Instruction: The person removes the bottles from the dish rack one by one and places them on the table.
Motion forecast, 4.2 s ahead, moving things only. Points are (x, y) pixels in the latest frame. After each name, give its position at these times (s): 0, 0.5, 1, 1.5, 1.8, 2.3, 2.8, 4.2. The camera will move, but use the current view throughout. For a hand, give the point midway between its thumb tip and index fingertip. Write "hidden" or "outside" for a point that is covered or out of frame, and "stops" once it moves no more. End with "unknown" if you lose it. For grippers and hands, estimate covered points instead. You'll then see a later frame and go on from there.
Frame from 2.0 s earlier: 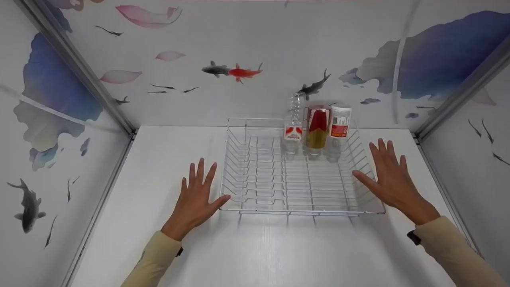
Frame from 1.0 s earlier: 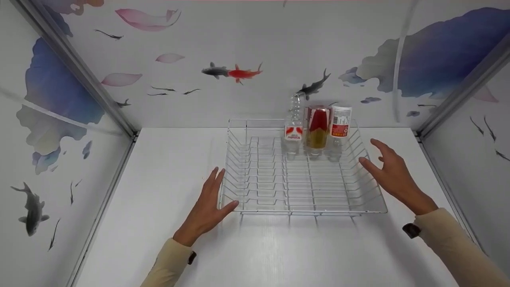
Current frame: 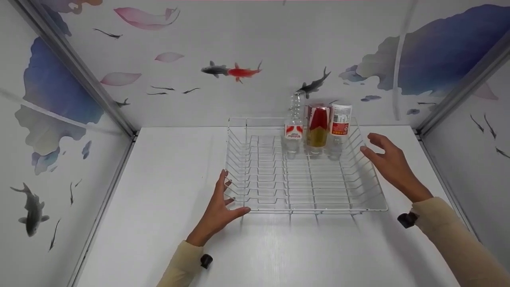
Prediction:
right hand: (368, 141) (365, 140) (357, 138) (354, 135) (352, 135) (348, 134) (348, 132) (341, 132)

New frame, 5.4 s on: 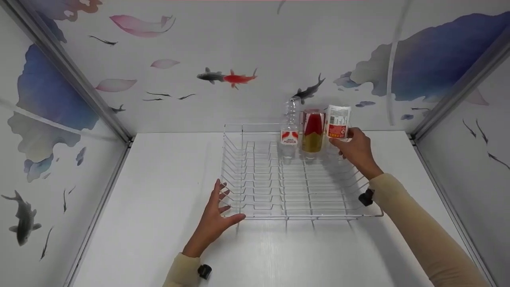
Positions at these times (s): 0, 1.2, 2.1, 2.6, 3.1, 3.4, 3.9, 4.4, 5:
clear plastic bottle with white and red-orange label: (337, 132) (346, 146) (344, 155) (340, 158) (338, 161) (335, 162) (326, 167) (319, 174) (316, 179)
right hand: (339, 136) (347, 149) (346, 159) (343, 162) (342, 164) (340, 166) (334, 173) (327, 180) (324, 184)

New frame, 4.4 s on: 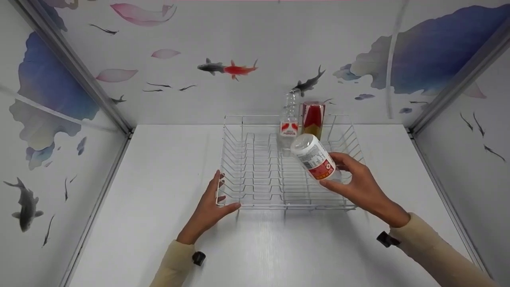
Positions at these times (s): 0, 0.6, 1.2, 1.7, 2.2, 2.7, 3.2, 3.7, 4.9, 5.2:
clear plastic bottle with white and red-orange label: (318, 164) (314, 169) (312, 172) (310, 175) (309, 176) (305, 178) (303, 180) (302, 183) (294, 193) (291, 194)
left hand: (235, 186) (236, 183) (235, 180) (238, 182) (242, 182) (245, 186) (249, 188) (254, 190) (262, 193) (265, 194)
right hand: (325, 169) (323, 174) (320, 177) (317, 179) (316, 181) (313, 183) (312, 185) (312, 187) (303, 196) (301, 197)

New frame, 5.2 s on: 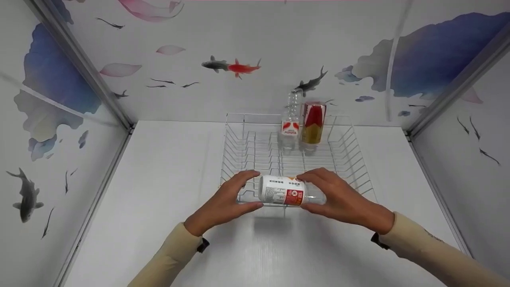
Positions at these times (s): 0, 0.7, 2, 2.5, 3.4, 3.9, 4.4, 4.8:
clear plastic bottle with white and red-orange label: (292, 191) (287, 193) (283, 197) (283, 199) (281, 193) (270, 184) (248, 171) (228, 160)
left hand: (266, 190) (277, 193) (285, 199) (288, 201) (280, 197) (267, 189) (251, 177) (235, 168)
right hand: (302, 194) (298, 196) (295, 198) (294, 200) (309, 185) (327, 170) (337, 168) (340, 168)

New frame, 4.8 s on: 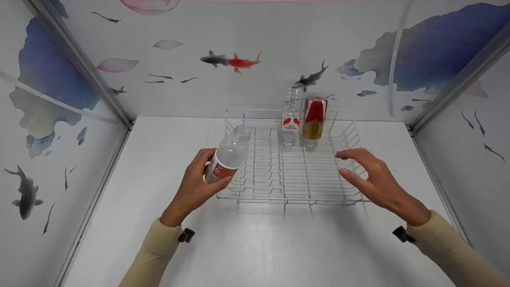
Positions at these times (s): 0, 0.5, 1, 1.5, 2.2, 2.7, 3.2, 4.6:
clear plastic bottle with white and red-orange label: (227, 157) (214, 152) (208, 152) (206, 152) (205, 153) (203, 154) (201, 155) (200, 152)
left hand: (234, 165) (221, 161) (216, 160) (213, 158) (211, 159) (209, 160) (208, 161) (205, 157)
right hand: (341, 164) (345, 164) (350, 166) (352, 167) (352, 165) (348, 162) (348, 157) (353, 151)

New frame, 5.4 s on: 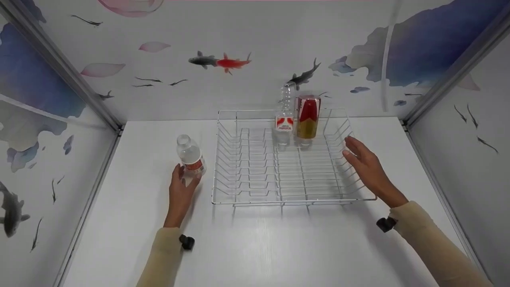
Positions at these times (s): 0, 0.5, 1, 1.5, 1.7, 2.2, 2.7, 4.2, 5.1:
left hand: (194, 170) (199, 177) (214, 184) (226, 188) (230, 189) (233, 189) (230, 184) stops
right hand: (348, 145) (347, 142) (344, 139) (337, 133) (334, 131) (330, 129) unknown

